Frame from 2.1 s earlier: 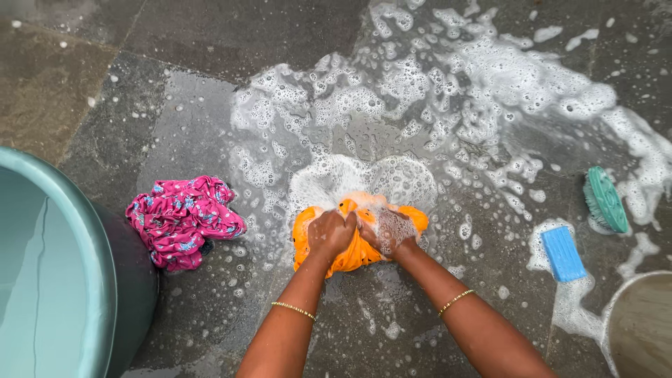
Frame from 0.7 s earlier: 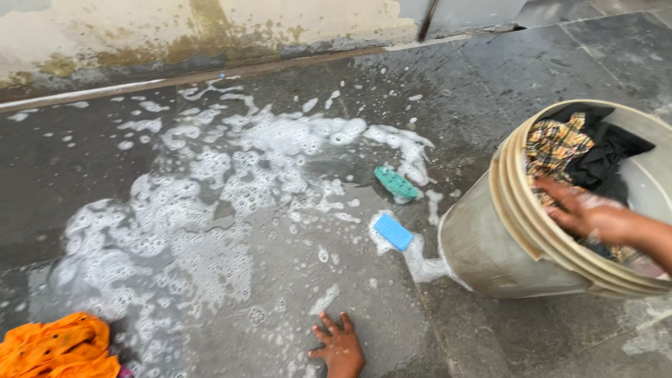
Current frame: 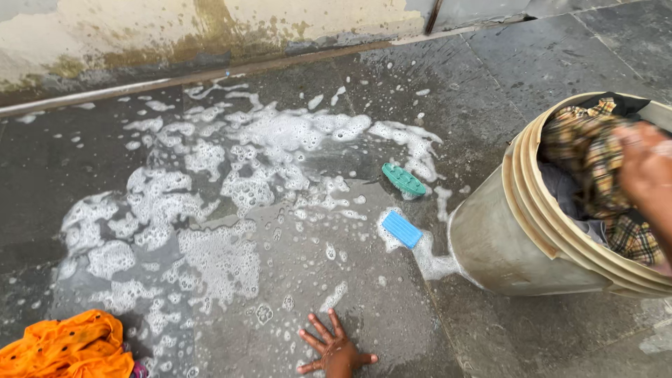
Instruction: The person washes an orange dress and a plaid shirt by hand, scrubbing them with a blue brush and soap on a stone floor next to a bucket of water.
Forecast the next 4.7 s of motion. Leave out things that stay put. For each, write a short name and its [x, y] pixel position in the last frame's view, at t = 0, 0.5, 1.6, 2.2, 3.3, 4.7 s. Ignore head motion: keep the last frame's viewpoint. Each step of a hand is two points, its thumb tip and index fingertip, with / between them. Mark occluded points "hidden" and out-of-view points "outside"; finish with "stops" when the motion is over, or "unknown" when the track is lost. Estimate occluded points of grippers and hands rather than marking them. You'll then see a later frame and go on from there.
yellow plaid shirt: [590, 158] hidden [250, 253] [231, 264] [250, 281] [242, 206]
left hand: [378, 357]/[326, 313] [373, 362]/[322, 315] [207, 299]/[194, 298] [54, 322]/[50, 322] [211, 332]/[215, 325] [68, 117]/[47, 111]

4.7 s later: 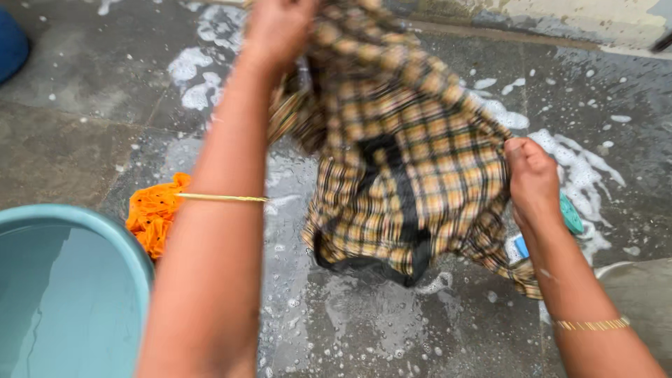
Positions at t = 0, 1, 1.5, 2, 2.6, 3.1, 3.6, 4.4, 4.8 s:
yellow plaid shirt: [399, 152] [406, 172] [376, 255] [391, 230] [401, 300] [417, 292] [378, 194] [366, 146] [362, 147]
blue soap bar: [521, 247] [521, 247] [521, 247] [521, 247] [521, 247] [521, 247] [521, 247] [551, 282] [568, 301]
left hand: outside [343, 222]/[347, 211] [324, 288]/[322, 286] [334, 264]/[338, 252] [292, 342]/[289, 341] [388, 280]/[382, 279] [302, 127]/[282, 119] [317, 246]/[295, 212] [307, 222]/[315, 212]
right hand: [510, 148]/[501, 157] [425, 223]/[437, 199] [381, 241]/[386, 228] [464, 111]/[465, 104] [452, 288]/[451, 282] [381, 211]/[381, 205] [442, 131]/[453, 104] [497, 201]/[506, 188] [531, 269]/[549, 254]

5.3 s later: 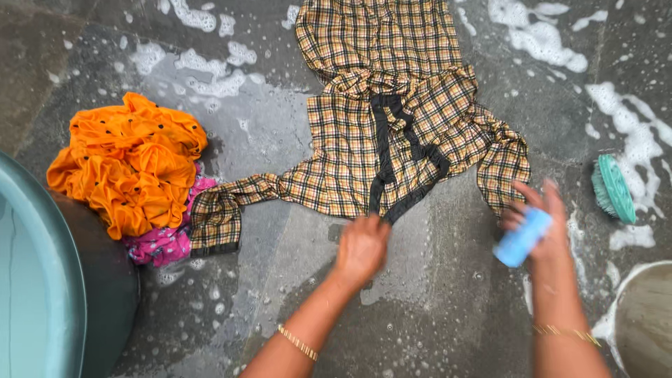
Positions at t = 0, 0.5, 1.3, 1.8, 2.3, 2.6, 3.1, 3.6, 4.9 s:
yellow plaid shirt: [388, 100] [399, 95] [405, 92] [406, 94] [396, 115] [391, 123] [367, 126] [362, 121] [367, 153]
blue soap bar: [522, 237] [461, 126] [442, 162] [314, 247] [302, 290] [477, 153] [536, 184] [616, 225] [338, 238]
left hand: [377, 244]/[378, 230] [378, 236]/[363, 197] [256, 229]/[256, 209] [288, 306]/[292, 299] [276, 343]/[275, 336] [291, 331]/[289, 319] [272, 230]/[272, 222] [365, 243]/[352, 234] [324, 329]/[324, 322]
right hand: [545, 183]/[511, 185] [440, 140]/[455, 118] [433, 174]/[456, 137] [325, 251]/[312, 236] [322, 283]/[305, 273] [446, 162]/[468, 139] [507, 190]/[544, 173] [581, 227]/[642, 216] [348, 243]/[354, 224]

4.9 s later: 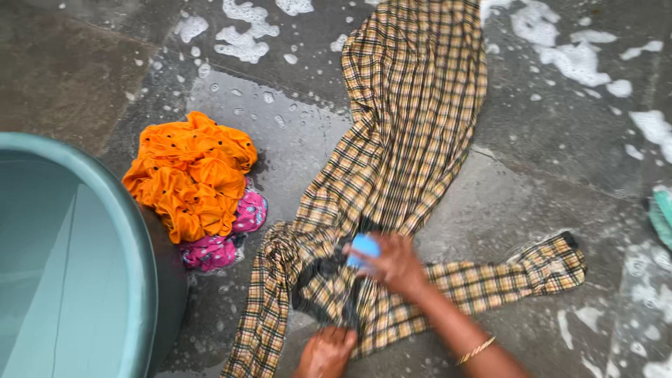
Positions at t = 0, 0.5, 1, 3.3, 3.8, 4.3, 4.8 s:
yellow plaid shirt: [394, 168] [387, 191] [404, 247] hidden [440, 108] [480, 115] [466, 123]
blue soap bar: [363, 251] [318, 248] [529, 200] hidden [385, 150] [328, 294] [387, 209]
left hand: [346, 340]/[346, 333] [330, 352]/[328, 342] [311, 339]/[312, 305] [336, 226]/[320, 195] [299, 195]/[306, 182] [335, 335]/[337, 324] [357, 224]/[349, 207]
right hand: [372, 256]/[379, 237] [329, 248]/[327, 226] [510, 204]/[529, 184] unknown

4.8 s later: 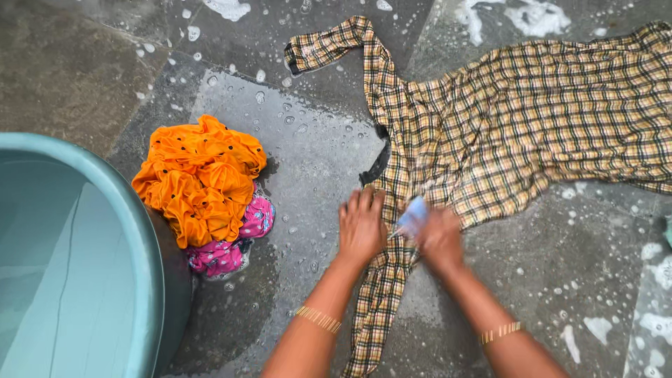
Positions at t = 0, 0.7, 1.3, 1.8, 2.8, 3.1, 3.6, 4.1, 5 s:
yellow plaid shirt: [499, 131] [474, 197] [470, 205] [476, 205] [442, 219] [419, 231] [381, 225] [476, 183] [516, 148]
blue soap bar: [413, 216] [364, 244] [332, 145] [396, 210] [407, 185] [506, 148] [631, 268] stops
left hand: [381, 229]/[374, 212] outside [355, 297]/[350, 278] [340, 288]/[335, 278] [328, 290]/[318, 279] [310, 294]/[294, 291] [302, 157]/[296, 162] [349, 165]/[336, 147] [332, 264]/[327, 237]
right hand: [428, 208]/[436, 209] [381, 248]/[369, 247] [359, 148]/[343, 135] [400, 215]/[409, 201] [409, 198]/[406, 198] [489, 160]/[495, 155] [435, 221]/[444, 200] [489, 179]/[494, 167] [404, 212]/[415, 189]

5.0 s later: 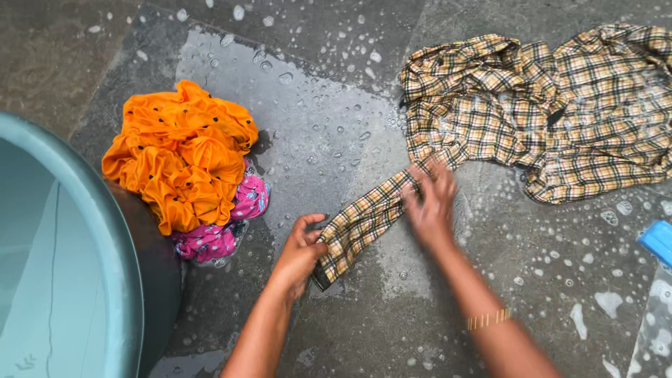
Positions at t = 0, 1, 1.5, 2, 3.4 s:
yellow plaid shirt: [525, 116] [523, 99] [526, 108] [529, 127] [522, 115]
green scrub brush: hidden hidden outside outside [410, 170]
left hand: [329, 245]/[323, 217] [399, 154]/[392, 145] [383, 308]/[388, 286] [379, 350]/[378, 306] [388, 365]/[379, 315]
right hand: [404, 188]/[415, 164] [441, 114]/[439, 90] [647, 203]/outside [609, 226]/[655, 218] [400, 173]/[417, 158]

